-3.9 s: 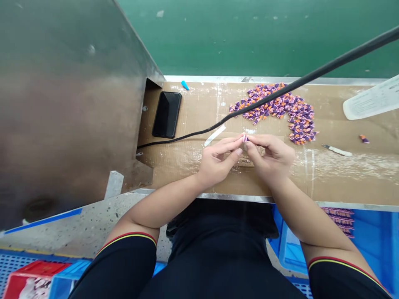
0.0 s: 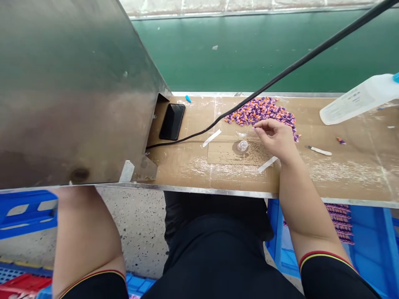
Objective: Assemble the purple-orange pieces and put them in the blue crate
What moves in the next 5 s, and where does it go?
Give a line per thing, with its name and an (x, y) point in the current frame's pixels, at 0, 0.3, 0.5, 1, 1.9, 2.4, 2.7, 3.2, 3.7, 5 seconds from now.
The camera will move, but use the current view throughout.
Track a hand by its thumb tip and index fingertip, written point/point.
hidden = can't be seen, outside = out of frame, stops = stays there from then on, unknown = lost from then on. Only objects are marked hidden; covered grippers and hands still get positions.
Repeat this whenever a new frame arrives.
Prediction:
purple-orange piece: (256, 128) (246, 140) (244, 143) (249, 134) (239, 137) (238, 138) (236, 138) stops
small pink part: hidden (131, 201) (205, 167) (229, 135) (229, 137) (229, 139) (229, 135) (228, 134) (228, 135) (232, 138)
right hand: (255, 130)/(252, 129) (249, 140)/(245, 141) (247, 142)/(243, 144) (249, 135)/(247, 136) (236, 137)/(239, 137) (234, 140)/(238, 138) (233, 140)/(236, 139) (232, 141)/(231, 138) (232, 142)/(231, 137) (233, 143)/(232, 143)

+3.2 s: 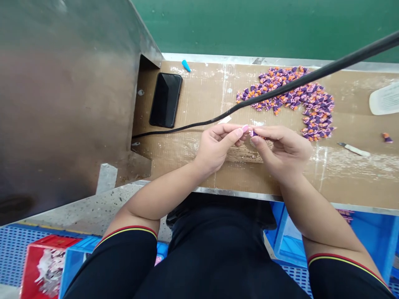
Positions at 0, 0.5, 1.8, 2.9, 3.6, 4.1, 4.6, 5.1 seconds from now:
purple-orange piece: (252, 133) (251, 133) (254, 137) (253, 141) (261, 137) (263, 137) (251, 135) (249, 136)
small pink part: (246, 129) (247, 131) (251, 135) (250, 140) (241, 129) (241, 129) (245, 132) (247, 134)
left hand: (249, 130)/(248, 130) (249, 133)/(250, 132) (248, 147)/(258, 138) (254, 152)/(257, 138) (241, 133)/(245, 126) (242, 133)/(244, 128) (247, 132)/(247, 134) (248, 139)/(250, 137)
right hand: (251, 138)/(249, 134) (249, 139)/(250, 134) (251, 142)/(251, 143) (253, 145)/(250, 143) (263, 139)/(257, 140) (265, 137)/(258, 138) (247, 141)/(248, 138) (246, 141)/(247, 140)

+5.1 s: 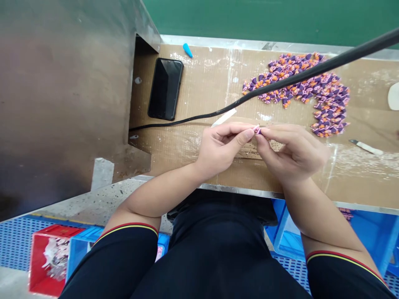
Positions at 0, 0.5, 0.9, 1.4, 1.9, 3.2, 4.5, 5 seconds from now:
purple-orange piece: (258, 130) (260, 133) (262, 129) (258, 131) (260, 132) (260, 128) (259, 139) (260, 140)
small pink part: (256, 129) (258, 130) (260, 126) (256, 129) (258, 129) (259, 126) (256, 139) (257, 139)
left hand: (258, 134)/(259, 132) (258, 142)/(264, 133) (259, 145)/(265, 121) (259, 136)/(264, 128) (260, 139)/(266, 131) (256, 145)/(262, 127) (266, 154)/(263, 135) (265, 150)/(264, 135)
right hand: (253, 136)/(255, 135) (255, 136)/(258, 138) (258, 134)/(258, 132) (256, 135)/(255, 140) (259, 134)/(256, 140) (257, 132)/(256, 136) (260, 140)/(257, 141) (262, 141)/(259, 141)

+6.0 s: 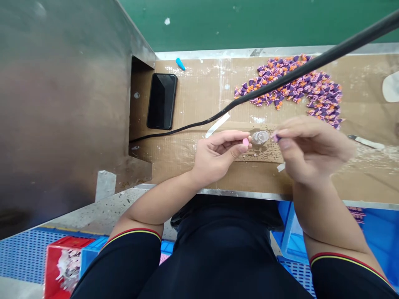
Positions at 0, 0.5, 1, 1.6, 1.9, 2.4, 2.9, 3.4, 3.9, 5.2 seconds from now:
purple-orange piece: (277, 138) (270, 134) (267, 134) (254, 137) (249, 138) (248, 138) (246, 138) (246, 139) (247, 138) (253, 141)
small pink part: (246, 143) (244, 134) (244, 134) (242, 133) (244, 134) (243, 135) (244, 136) (245, 136) (246, 135) (251, 139)
left hand: (252, 147)/(253, 137) (246, 138)/(243, 135) (247, 141)/(243, 137) (244, 133)/(245, 135) (244, 133)/(244, 139) (247, 134)/(243, 139) (248, 136)/(242, 140) (248, 137)/(244, 142) (251, 141)/(248, 141) (249, 150)/(256, 139)
right hand: (275, 138)/(274, 141) (270, 135)/(268, 137) (268, 136)/(264, 138) (252, 141)/(250, 143) (246, 141)/(246, 144) (246, 140)/(244, 145) (247, 140)/(244, 144) (246, 143)/(246, 143) (246, 144)/(245, 144) (251, 145)/(251, 145)

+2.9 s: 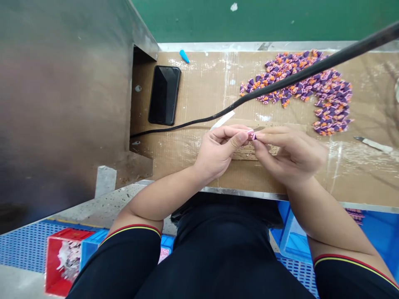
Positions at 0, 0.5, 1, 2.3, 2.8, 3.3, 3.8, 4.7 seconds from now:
purple-orange piece: (253, 136) (252, 137) (254, 136) (260, 139) (270, 137) (314, 167) (314, 169) (281, 212)
small pink part: (251, 135) (251, 135) (253, 134) (258, 138) (266, 137) hidden hidden hidden
left hand: (256, 134)/(248, 138) (256, 136)/(250, 141) (258, 139)/(255, 140) (255, 149)/(264, 138) (251, 149)/(261, 139) (250, 145)/(257, 142) (252, 144)/(252, 139) (254, 144)/(245, 137)
right hand: (253, 138)/(250, 143) (251, 141)/(252, 142) (252, 143)/(251, 143) (256, 143)/(257, 144) (264, 142)/(265, 139) (318, 167)/(311, 171) (312, 170)/(311, 166) (277, 207)/(277, 209)

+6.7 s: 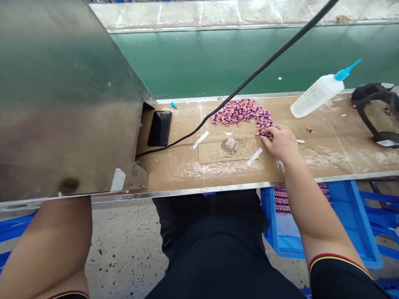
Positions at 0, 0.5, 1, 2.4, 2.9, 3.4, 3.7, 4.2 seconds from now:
purple-orange piece: hidden (264, 133) (240, 126) (234, 137) (226, 136) (224, 136) stops
small pink part: hidden hidden (181, 194) (219, 138) stops
right hand: (261, 136)/(261, 134) (264, 133)/(262, 135) (239, 127)/(239, 130) (234, 139)/(232, 139) (225, 137)/(225, 137) (224, 139)/(222, 136) (222, 141)/(219, 138) (221, 140)/(219, 140)

